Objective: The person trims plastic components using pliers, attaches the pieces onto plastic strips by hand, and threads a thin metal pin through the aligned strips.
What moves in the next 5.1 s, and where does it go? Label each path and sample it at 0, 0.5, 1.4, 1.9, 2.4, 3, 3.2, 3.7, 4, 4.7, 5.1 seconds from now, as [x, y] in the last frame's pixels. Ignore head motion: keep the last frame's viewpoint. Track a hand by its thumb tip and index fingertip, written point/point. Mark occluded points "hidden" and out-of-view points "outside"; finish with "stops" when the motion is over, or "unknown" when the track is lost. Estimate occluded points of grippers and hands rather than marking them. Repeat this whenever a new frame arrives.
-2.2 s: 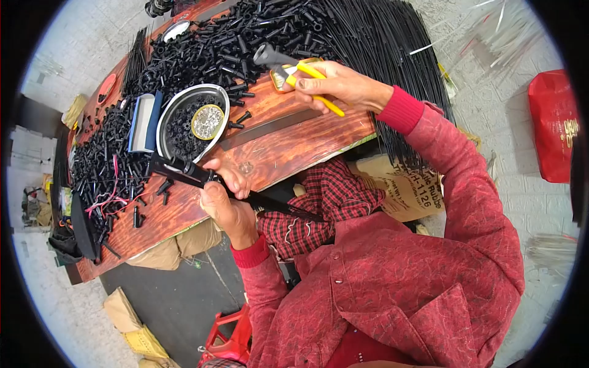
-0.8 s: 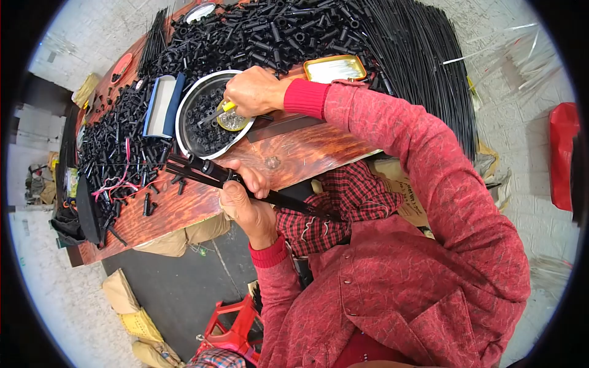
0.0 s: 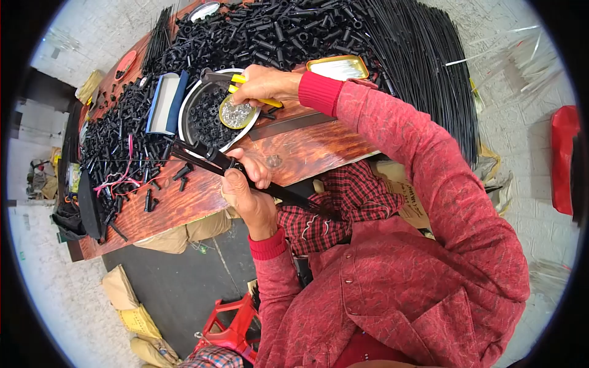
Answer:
yellow-handled pliers: [237, 85] [249, 95] [322, 140] [339, 125] [334, 131] [333, 159] [340, 160] [349, 134] [348, 131] [332, 140] [323, 129]
bundle of black plastic strips: [254, 188] [257, 189] [298, 195] [297, 192] [300, 200] [304, 197] [307, 195] [316, 189] [317, 189] [314, 191] [309, 193]
right hand: [232, 103]/[244, 102] [239, 117]/[248, 118] [321, 181]/[310, 173] [325, 156]/[329, 153] [320, 158]/[319, 159] [330, 171]/[330, 153] [334, 172]/[332, 159] [331, 158]/[320, 164] [329, 156]/[318, 162] [323, 156]/[321, 149] [314, 159]/[315, 145]

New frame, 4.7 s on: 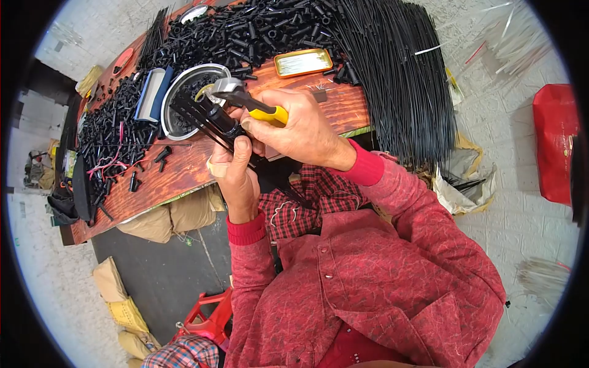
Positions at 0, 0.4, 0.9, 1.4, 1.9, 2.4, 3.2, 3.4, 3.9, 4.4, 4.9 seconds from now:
yellow-handled pliers: [260, 109] [251, 99] [289, 118] [283, 119] [283, 118] [288, 119] [288, 117] [286, 114] [269, 126] [276, 124] [282, 118]
bundle of black plastic strips: [247, 155] [244, 156] [239, 154] [239, 155] [242, 152] [249, 152] [249, 157] [250, 155] [235, 166] [240, 166] [244, 160]
left hand: [243, 137]/[238, 114] [238, 137]/[236, 113] [227, 136]/[228, 108] [230, 133]/[233, 114] [230, 130]/[234, 115] [239, 126]/[238, 111] [238, 133]/[236, 115] [242, 129]/[242, 113] [204, 147]/[223, 120] [209, 153]/[233, 125] [215, 147]/[238, 121]
right hand: [250, 121]/[250, 116] [241, 123]/[248, 115] [285, 130]/[301, 141] [284, 135]/[298, 139] [287, 134]/[297, 141] [286, 137]/[299, 142] [288, 133]/[308, 145] [297, 123]/[305, 114] [280, 131]/[283, 121] [283, 145]/[283, 119] [285, 143]/[295, 116]

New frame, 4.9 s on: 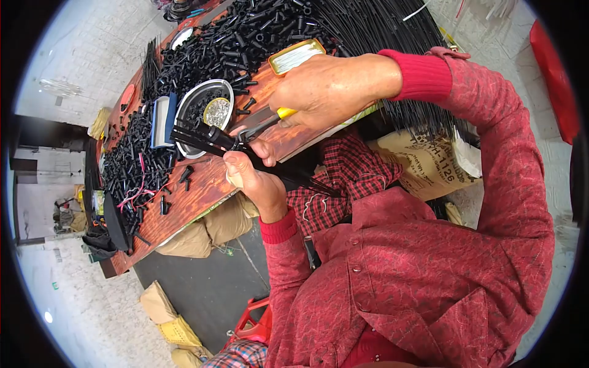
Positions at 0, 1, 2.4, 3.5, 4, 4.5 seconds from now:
yellow-handled pliers: [279, 115] [278, 119] [275, 127] [279, 126] [279, 128] [269, 138]
right hand: [287, 138]/[292, 110] [292, 128]/[291, 108] [274, 141]/[290, 120] [275, 151]/[293, 125] [275, 154]/[291, 125] [290, 128]/[287, 118]

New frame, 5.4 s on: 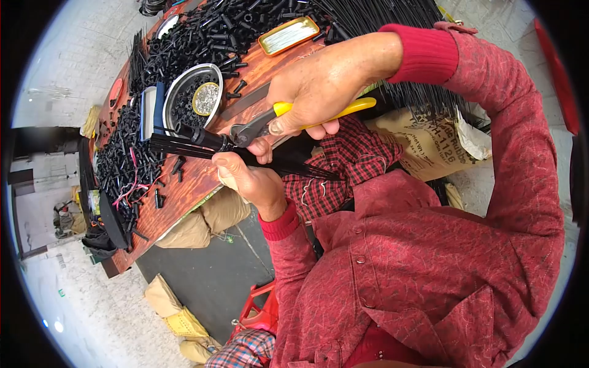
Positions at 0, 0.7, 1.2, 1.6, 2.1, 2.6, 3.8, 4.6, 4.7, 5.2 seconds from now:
yellow-handled pliers: [281, 114] [283, 114] [281, 115] [281, 116] [280, 114] [267, 128] [283, 118] [273, 125] [272, 125] [292, 99]
bundle of black plastic strips: [245, 159] [250, 158] [250, 157] [250, 157] [251, 157] [247, 161] [251, 165] [246, 159] [245, 161] [240, 172]
left hand: [210, 158]/[244, 137] [222, 155]/[245, 130] [217, 150]/[234, 124] [217, 152]/[235, 125] [219, 149]/[234, 124] [209, 161]/[231, 128] [225, 160]/[235, 135] [204, 159]/[227, 125] unknown
right hand: [278, 134]/[304, 135] [284, 131]/[316, 134] [290, 129]/[319, 133] [289, 130]/[319, 132] [280, 130]/[288, 138] [288, 120]/[287, 105] [294, 133]/[333, 133] [276, 141]/[282, 146] [275, 139]/[285, 144] [293, 107]/[302, 93]

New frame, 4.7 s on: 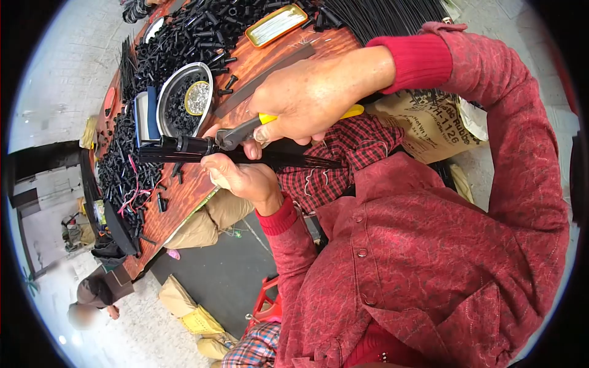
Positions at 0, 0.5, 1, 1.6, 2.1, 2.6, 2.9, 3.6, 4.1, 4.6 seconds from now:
yellow-handled pliers: [263, 121] [284, 90] [289, 76] stops
bundle of black plastic strips: [238, 161] [235, 171] [233, 174] [243, 187] [243, 186] [226, 198] [237, 300] [227, 248] [225, 255] [261, 197]
right hand: [265, 137]/[277, 140] [285, 99]/[294, 83] [279, 115]/[262, 105] unknown

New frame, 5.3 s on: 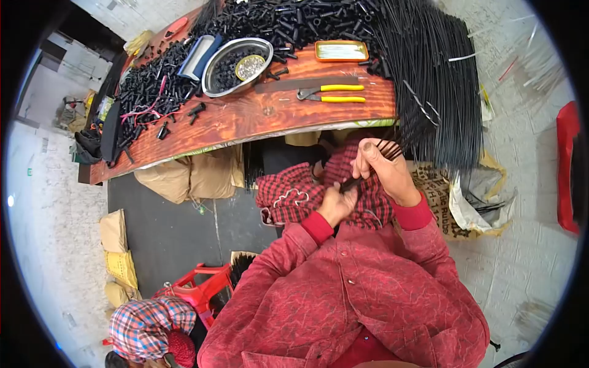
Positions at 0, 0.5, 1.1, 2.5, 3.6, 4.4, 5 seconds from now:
bundle of black plastic strips: [370, 166] [351, 147] [342, 151] [332, 99] [334, 102] [329, 106] [331, 108]
left hand: [334, 179]/[347, 174] [335, 187]/[345, 183] [335, 141]/[308, 98] [326, 84]/[285, 45] [309, 72]/[298, 59] [291, 73]/[289, 68] [297, 73]/[286, 70]
right hand: [364, 141]/[367, 168] [336, 127]/[344, 157] [319, 151]/[330, 172] [330, 59]/[315, 61] [333, 54]/[321, 65] [340, 53]/[324, 65] [325, 61]/[307, 61]

